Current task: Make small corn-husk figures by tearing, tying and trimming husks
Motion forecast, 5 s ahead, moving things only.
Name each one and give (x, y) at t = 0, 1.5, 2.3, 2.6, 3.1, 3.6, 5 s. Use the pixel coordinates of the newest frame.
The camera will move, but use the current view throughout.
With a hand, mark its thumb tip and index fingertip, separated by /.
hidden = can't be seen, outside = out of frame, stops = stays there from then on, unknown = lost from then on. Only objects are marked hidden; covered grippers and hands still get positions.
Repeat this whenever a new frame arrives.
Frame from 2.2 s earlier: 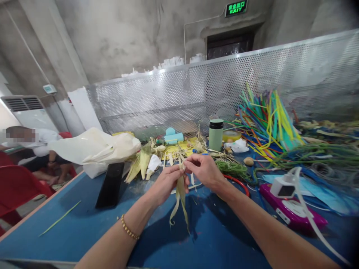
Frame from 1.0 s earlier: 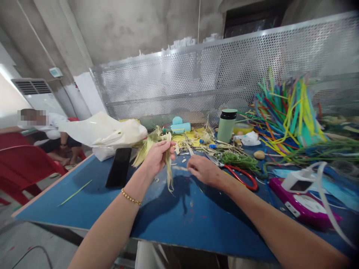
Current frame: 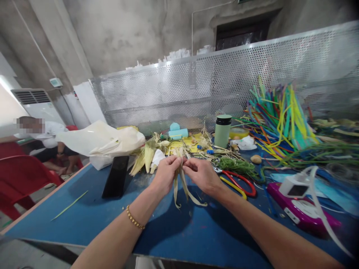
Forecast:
bunch of corn-husk strips: (177, 175) (183, 178) (180, 180) (175, 177) (170, 168) (169, 169) (175, 186)
thin curled corn-husk strip: (187, 188) (188, 189) (186, 196) hidden hidden hidden hidden
pale tapered corn-husk strip: hidden hidden hidden hidden (197, 164) (202, 120) hidden
left hand: (187, 158)/(187, 162) (187, 164)/(185, 169) (190, 163)/(193, 167) (183, 158)/(184, 161) (173, 151)/(175, 153) (173, 152)/(174, 154) (190, 162)/(191, 171)
right hand: (184, 165)/(186, 171) (192, 158)/(194, 163) (190, 158)/(190, 162) (195, 156)/(198, 161) (202, 166)/(202, 169) (215, 136)/(214, 137) (185, 160)/(190, 166)

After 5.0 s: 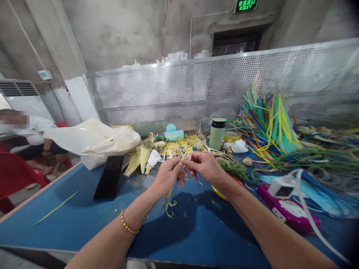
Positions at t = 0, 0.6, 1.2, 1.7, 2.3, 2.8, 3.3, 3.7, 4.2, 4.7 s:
bunch of corn-husk strips: (171, 187) (175, 190) (175, 188) (173, 188) (179, 189) (180, 193) (180, 177) (176, 167) (157, 153) (165, 156)
left hand: (187, 163)/(187, 171) (191, 165)/(189, 175) (189, 165)/(187, 175) (190, 166)/(188, 175) (191, 171)/(195, 173) (193, 172)/(190, 180) (182, 158)/(183, 162) (172, 150)/(174, 153) (147, 139)/(147, 139) (157, 143)/(158, 143)
right hand: (182, 161)/(187, 167) (185, 163)/(189, 167) (185, 163)/(186, 167) (184, 159)/(188, 167) (186, 160)/(189, 167) (185, 161)/(188, 169) (186, 153)/(178, 160) (173, 170)/(175, 177) (186, 186)/(187, 193) (180, 169)/(182, 177)

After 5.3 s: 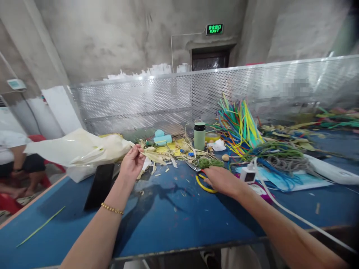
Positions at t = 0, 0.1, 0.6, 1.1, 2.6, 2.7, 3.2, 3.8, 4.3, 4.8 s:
bunch of corn-husk strips: (153, 157) (153, 156) (151, 149) (151, 147) (156, 152) (156, 152) (157, 152) (156, 149) (154, 153) (154, 152)
red and yellow handled scissors: (205, 179) (204, 177) (204, 170) (204, 177) (213, 183) (212, 182) (218, 179) (206, 182) (210, 174) (196, 183)
left hand: (138, 147)/(139, 146) (139, 146)/(140, 146) (132, 142)/(134, 142) (135, 141)/(136, 142) (150, 148)/(153, 149) (151, 149)/(154, 150) (151, 149)/(154, 149) (142, 144)/(144, 144) (138, 146)/(141, 145) (137, 146)/(139, 145)
right hand: (204, 177)/(205, 176) (208, 178)/(206, 176) (201, 175)/(199, 165) (193, 178)/(196, 166) (203, 183)/(203, 171) (200, 183)/(201, 171) (207, 179)/(207, 172) (192, 179)/(192, 172) (200, 172)/(202, 168) (189, 184)/(191, 171)

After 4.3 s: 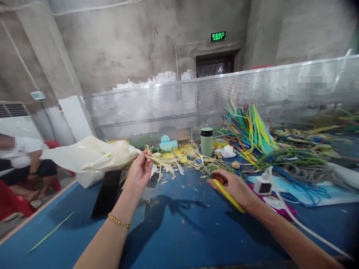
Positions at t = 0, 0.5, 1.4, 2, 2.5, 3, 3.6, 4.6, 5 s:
bunch of corn-husk strips: (160, 160) (160, 159) (171, 177) (188, 190) (196, 183) (196, 184) (193, 191) (190, 197) (190, 199)
red and yellow handled scissors: (219, 184) (205, 194) (223, 192) (226, 187) stops
left hand: (144, 153)/(147, 152) (144, 153)/(145, 152) (165, 160)/(170, 162) (181, 172)/(184, 172) (170, 164)/(179, 161) (166, 162)/(177, 162) (183, 173)/(186, 176) stops
right hand: (209, 181)/(211, 177) (197, 194)/(198, 180) (215, 186)/(217, 182) (176, 174)/(179, 183) (188, 166)/(189, 169) (186, 170)/(186, 174) (180, 172)/(183, 180) (177, 177)/(178, 186) (176, 178)/(179, 187)

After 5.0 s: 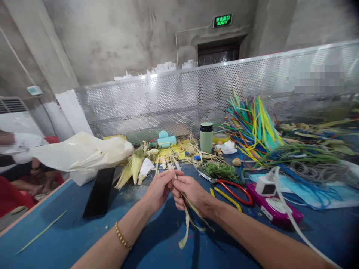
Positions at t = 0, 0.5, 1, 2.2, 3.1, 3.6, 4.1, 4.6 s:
bunch of corn-husk strips: (185, 200) (185, 195) (185, 193) (186, 193) (157, 186) (164, 203) (164, 193) (164, 197)
left hand: (176, 170)/(182, 174) (162, 161)/(171, 171) (153, 158)/(164, 165) (154, 157)/(163, 165) (162, 161)/(161, 168) (179, 173)/(181, 186) (179, 171)/(179, 180) (172, 166)/(172, 175)
right hand: (169, 178)/(173, 188) (172, 176)/(172, 183) (172, 176)/(173, 181) (173, 175)/(173, 181) (174, 170)/(174, 178) (175, 170)/(179, 177) (179, 164)/(182, 171) (178, 163)/(178, 170)

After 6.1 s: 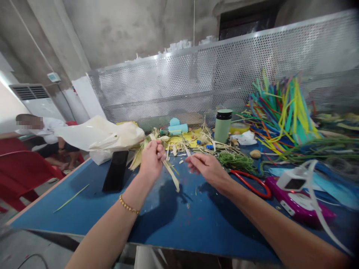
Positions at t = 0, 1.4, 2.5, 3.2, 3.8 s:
bunch of corn-husk strips: (167, 165) (168, 160) (169, 159) (170, 150) (174, 156)
left hand: (157, 141)/(159, 143) (154, 140)/(151, 142) (155, 138)/(156, 140) (157, 136)/(162, 132) (161, 138)/(155, 128)
right hand: (187, 160)/(186, 167) (177, 167)/(180, 177) (178, 169)/(179, 179) unknown

